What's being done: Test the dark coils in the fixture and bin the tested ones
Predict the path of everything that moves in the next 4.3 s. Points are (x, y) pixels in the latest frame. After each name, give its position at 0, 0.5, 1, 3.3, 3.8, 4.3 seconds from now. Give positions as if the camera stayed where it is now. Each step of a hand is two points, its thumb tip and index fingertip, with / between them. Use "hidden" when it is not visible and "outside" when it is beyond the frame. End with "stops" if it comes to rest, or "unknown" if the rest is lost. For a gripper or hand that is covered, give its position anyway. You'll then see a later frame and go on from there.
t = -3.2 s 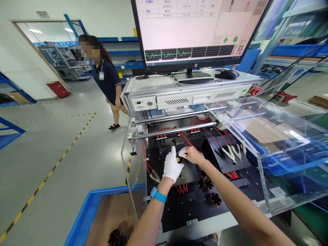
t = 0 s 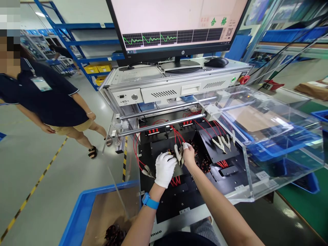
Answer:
clear acrylic sliding cover: (264, 137) (264, 137) (264, 137) hidden (265, 101) (265, 101)
white test clip with red leads: (219, 144) (219, 144) (219, 144) (219, 144) (220, 143) (207, 143)
white test clip with red leads: (233, 137) (233, 137) (233, 137) (228, 132) stops

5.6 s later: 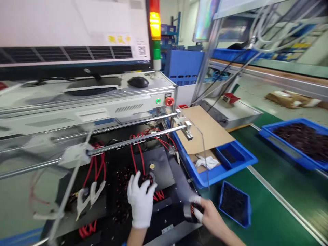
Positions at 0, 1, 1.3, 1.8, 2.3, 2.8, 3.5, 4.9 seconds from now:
dark wound coil: (192, 212) outside hidden hidden hidden hidden hidden hidden
dark wound coil: (148, 182) (154, 165) (152, 166) (155, 167) (155, 165) (155, 165) (155, 165) (153, 169)
left hand: (151, 185)/(149, 184) (153, 173)/(154, 171) (149, 175)/(151, 174) (158, 168)/(154, 159) (158, 169)/(155, 160) (158, 169)/(155, 160) (157, 169)/(155, 158) (155, 171)/(144, 158)
right hand: (195, 209)/(187, 206) (237, 195)/(231, 190) (235, 196)/(232, 193) (165, 159)/(164, 161) (156, 153)/(157, 153) (154, 155)/(155, 155) (160, 157)/(154, 155) (152, 166)/(149, 169)

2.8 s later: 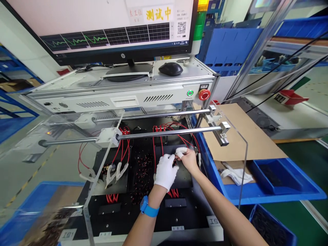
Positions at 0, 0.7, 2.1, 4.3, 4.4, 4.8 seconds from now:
dark wound coil: (174, 161) (174, 162) (172, 165) (172, 167) (172, 166) (169, 166)
white test clip with red leads: hidden hidden hidden hidden (186, 165) (192, 169)
white test clip with red leads: (199, 159) (199, 159) (199, 159) hidden (192, 159) (196, 164)
left hand: (176, 167)/(175, 156) (176, 167)/(175, 155) (173, 168)/(164, 152) (171, 163)/(169, 159) (171, 162)/(169, 158) (166, 178)/(174, 174)
right hand: (176, 151)/(176, 152) (180, 155)/(175, 152) (172, 162)/(168, 164) unknown

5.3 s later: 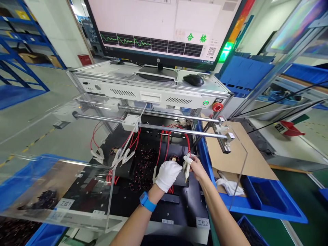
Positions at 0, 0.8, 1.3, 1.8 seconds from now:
white test clip with red leads: (187, 167) (184, 160) (184, 160) hidden
left hand: (180, 168)/(181, 170) (178, 168)/(181, 163) (178, 169)/(182, 163) (161, 170)/(157, 160)
right hand: (183, 157)/(185, 157) (186, 156)/(188, 155) (191, 154)/(194, 154) (175, 169)/(173, 173)

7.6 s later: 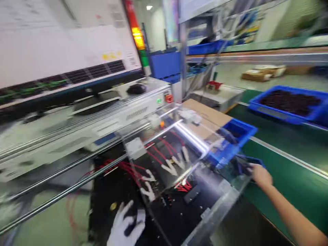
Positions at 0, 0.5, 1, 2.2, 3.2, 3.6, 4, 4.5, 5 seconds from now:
dark wound coil: (133, 220) (104, 213) (109, 211) (113, 208) (117, 205) (112, 209) (111, 209) (108, 215) (107, 214)
left hand: (139, 219)/(136, 222) (98, 221)/(106, 216) (113, 214)/(112, 200) (115, 214)/(116, 201) (114, 213)/(115, 198) (115, 213)/(99, 196) (116, 211)/(98, 198) (114, 220)/(97, 206) (107, 226)/(111, 219)

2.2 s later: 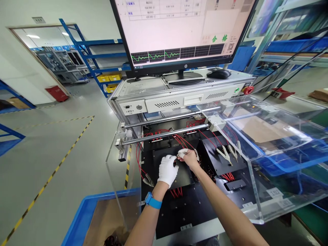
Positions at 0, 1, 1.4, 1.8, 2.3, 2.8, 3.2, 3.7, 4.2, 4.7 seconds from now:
white test clip with red leads: (194, 165) (194, 165) (194, 165) (194, 165) (194, 165) (193, 164) (190, 163) (181, 160) (179, 162) (179, 162)
white test clip with red leads: (197, 156) (197, 156) (197, 156) (197, 156) (197, 156) hidden hidden hidden (192, 163) (190, 160)
left hand: (177, 167)/(177, 158) (176, 166)/(177, 156) (176, 166)/(166, 149) (177, 165)/(165, 151) (175, 170)/(163, 156) (171, 172)/(174, 169) (174, 174)/(179, 173) (175, 173)/(178, 172) (174, 172)/(176, 171) (174, 172)/(176, 170)
right hand: (178, 155)/(178, 153) (182, 157)/(178, 156) (172, 158)/(171, 160) (172, 157)/(171, 158) (170, 161)/(166, 163) (188, 151)/(189, 144) (182, 151)/(183, 148) (180, 151)/(180, 147) (189, 160)/(189, 156) (188, 152)/(192, 148)

